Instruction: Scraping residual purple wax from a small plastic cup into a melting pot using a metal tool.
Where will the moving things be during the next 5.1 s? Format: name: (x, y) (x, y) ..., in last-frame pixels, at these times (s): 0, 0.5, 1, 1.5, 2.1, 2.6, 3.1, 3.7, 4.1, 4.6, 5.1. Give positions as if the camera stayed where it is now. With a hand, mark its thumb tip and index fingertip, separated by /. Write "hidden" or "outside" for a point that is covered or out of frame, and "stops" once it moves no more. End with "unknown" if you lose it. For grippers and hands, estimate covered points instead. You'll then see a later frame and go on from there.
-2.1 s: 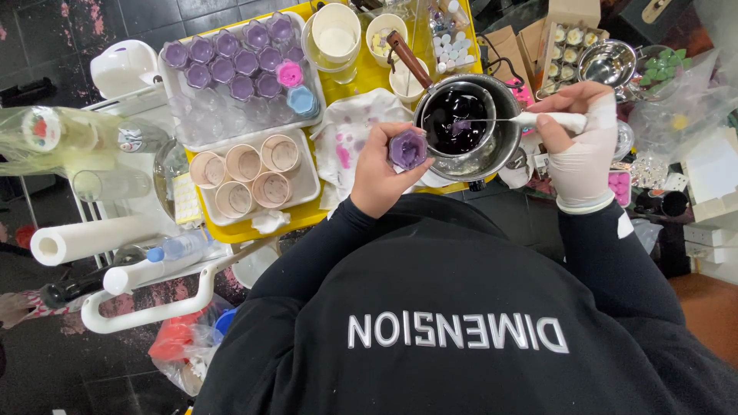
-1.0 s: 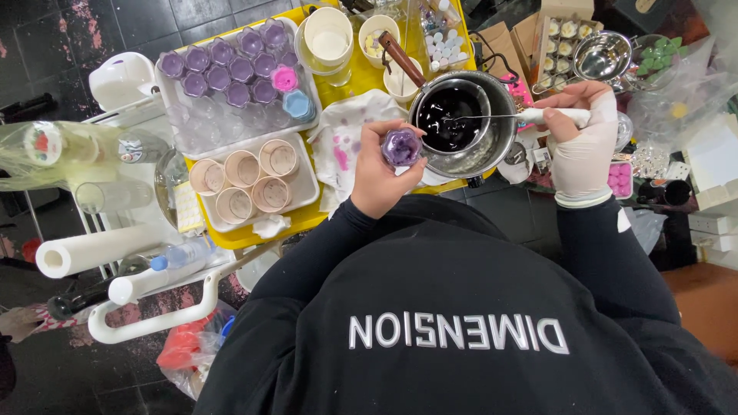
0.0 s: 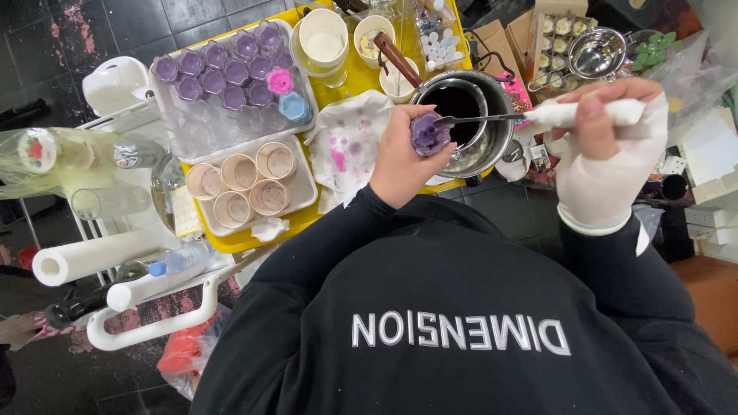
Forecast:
small plastic cup with purple wax: (429, 135) (424, 138) (423, 140) (423, 142) (429, 144) (429, 145) (430, 142) (426, 140) (428, 140) (419, 137) (398, 149)
metal scraping tool with white handle: (537, 115) (486, 179) (479, 169) (474, 165) (484, 145) (479, 165) (484, 151) (501, 126) (514, 117) (536, 106) (500, 115)
left hand: (451, 147)/(428, 109) (449, 151)/(425, 115) (440, 154)/(424, 117) (439, 158)/(425, 119) (445, 159)/(431, 121) (446, 159)/(431, 122) (445, 153)/(429, 117) (441, 153)/(425, 118) (445, 150)/(429, 117) (441, 147)/(419, 115) (426, 160)/(394, 131)
right hand: (598, 97)/(606, 97) (488, 207)/(512, 206) (481, 208)/(499, 207) (476, 195)/(491, 191) (495, 146)/(515, 144) (484, 201)/(495, 193) (486, 168)/(499, 161) (536, 99)/(547, 104) (555, 84)/(562, 92) (597, 75)/(601, 82) (503, 109)/(519, 108)

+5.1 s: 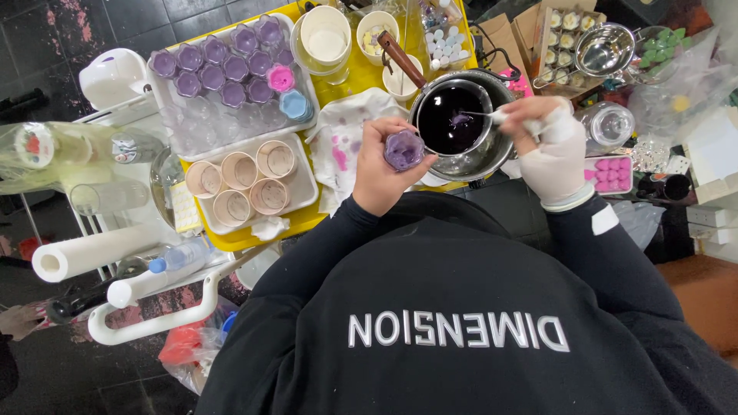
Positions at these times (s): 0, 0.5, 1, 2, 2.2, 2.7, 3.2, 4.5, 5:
small plastic cup with purple wax: (404, 150) (405, 154) (402, 154) (438, 135) (440, 136) (435, 141) stops
metal scraping tool with white handle: (507, 118) (510, 126) (533, 121) (555, 111) (528, 142) (509, 181) (499, 178) (512, 127) (529, 119)
left hand: (432, 161)/(401, 131) (430, 168)/(408, 132) (428, 164)/(397, 133) (454, 148)/(435, 113) (457, 152)/(440, 116) (450, 158)/(435, 120) (451, 158)/(434, 120) (449, 162)/(432, 123) (449, 153)/(429, 121)
right hand: (511, 112)/(527, 110) (515, 137)/(526, 132) (559, 116)/(578, 97) (628, 94)/(624, 96) (583, 139)/(604, 129) (516, 231)/(545, 216) (498, 227)/(522, 215) (555, 96)/(561, 102) (585, 84)/(584, 94)

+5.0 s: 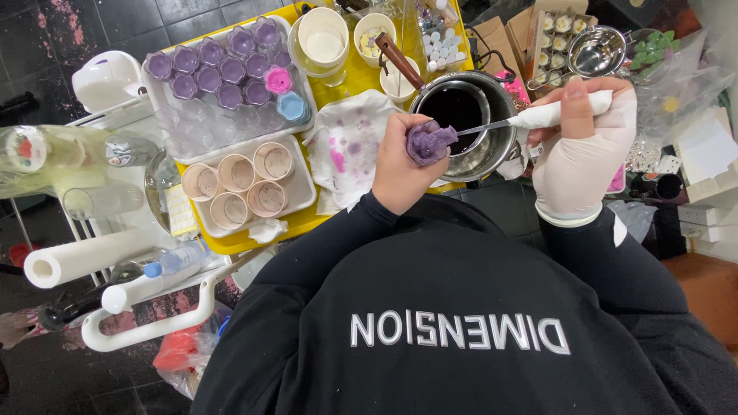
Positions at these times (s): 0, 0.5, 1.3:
small plastic cup with purple wax: (427, 144) (408, 142) (406, 144)
metal scraping tool with white handle: (524, 119) (537, 104) (528, 113)
left hand: (445, 153)/(424, 121) (433, 148)/(407, 123) (436, 157)/(402, 129)
right hand: (579, 84)/(579, 94) (592, 76)/(588, 86) (546, 123)/(566, 113)

